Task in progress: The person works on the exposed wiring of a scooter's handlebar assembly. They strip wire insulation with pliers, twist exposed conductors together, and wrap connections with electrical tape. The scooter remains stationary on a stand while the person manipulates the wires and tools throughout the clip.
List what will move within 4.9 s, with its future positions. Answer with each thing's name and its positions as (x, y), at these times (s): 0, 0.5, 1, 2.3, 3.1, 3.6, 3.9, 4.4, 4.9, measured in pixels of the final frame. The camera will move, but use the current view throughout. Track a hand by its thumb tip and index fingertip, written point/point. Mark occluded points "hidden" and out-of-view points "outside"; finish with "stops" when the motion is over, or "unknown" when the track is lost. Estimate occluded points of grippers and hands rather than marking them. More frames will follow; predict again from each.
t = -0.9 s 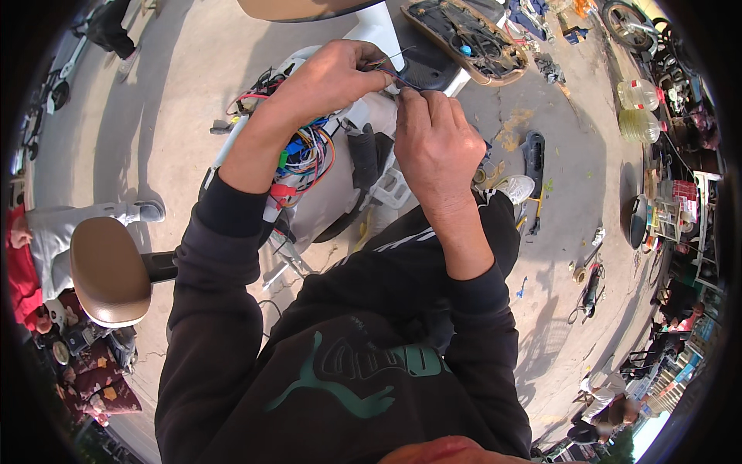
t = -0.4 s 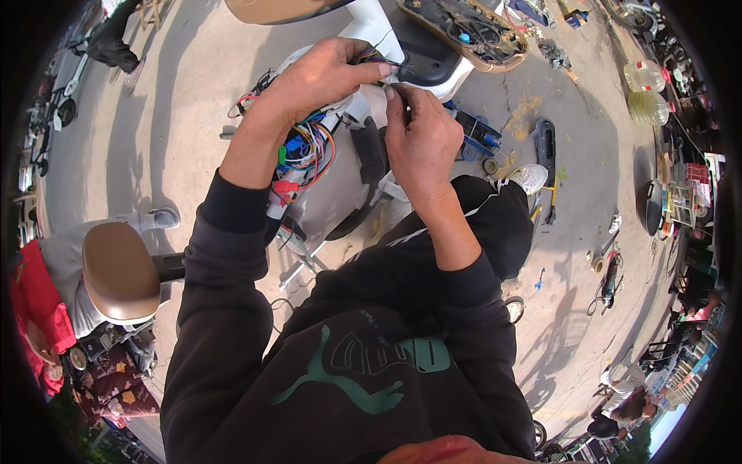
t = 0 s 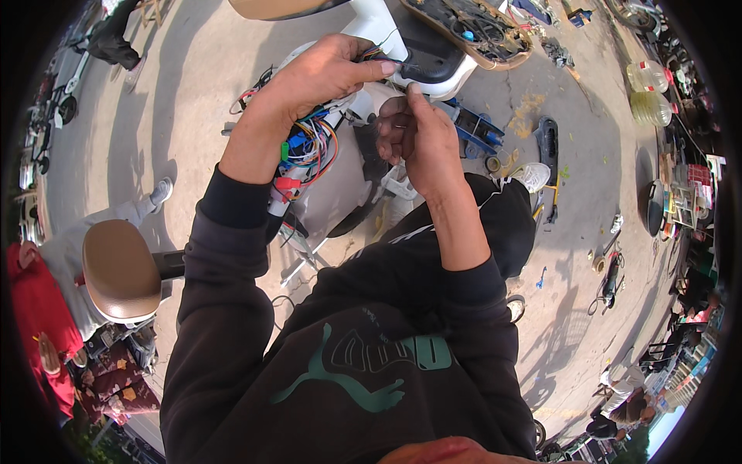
thin bunch of spliced scooter wires: (390, 61) (385, 65) (388, 69) (384, 74) (411, 72) (404, 66) (379, 59) (469, 134) (575, 151)
left hand: (397, 68)/(383, 72) (398, 76)/(381, 81) (403, 79)/(384, 81) (386, 86)/(380, 68) (407, 74)/(412, 73) (403, 68)/(408, 57) (375, 60)/(381, 50) (452, 121)/(448, 113) (572, 136)/(561, 124)
right hand: (400, 92)/(391, 105) (400, 98)/(399, 112) (394, 99)/(392, 110) (411, 82)/(414, 76) (427, 89)/(434, 91) (398, 94)/(404, 91) (392, 82)/(375, 89) (462, 177)/(478, 159) (574, 188)/(575, 188)

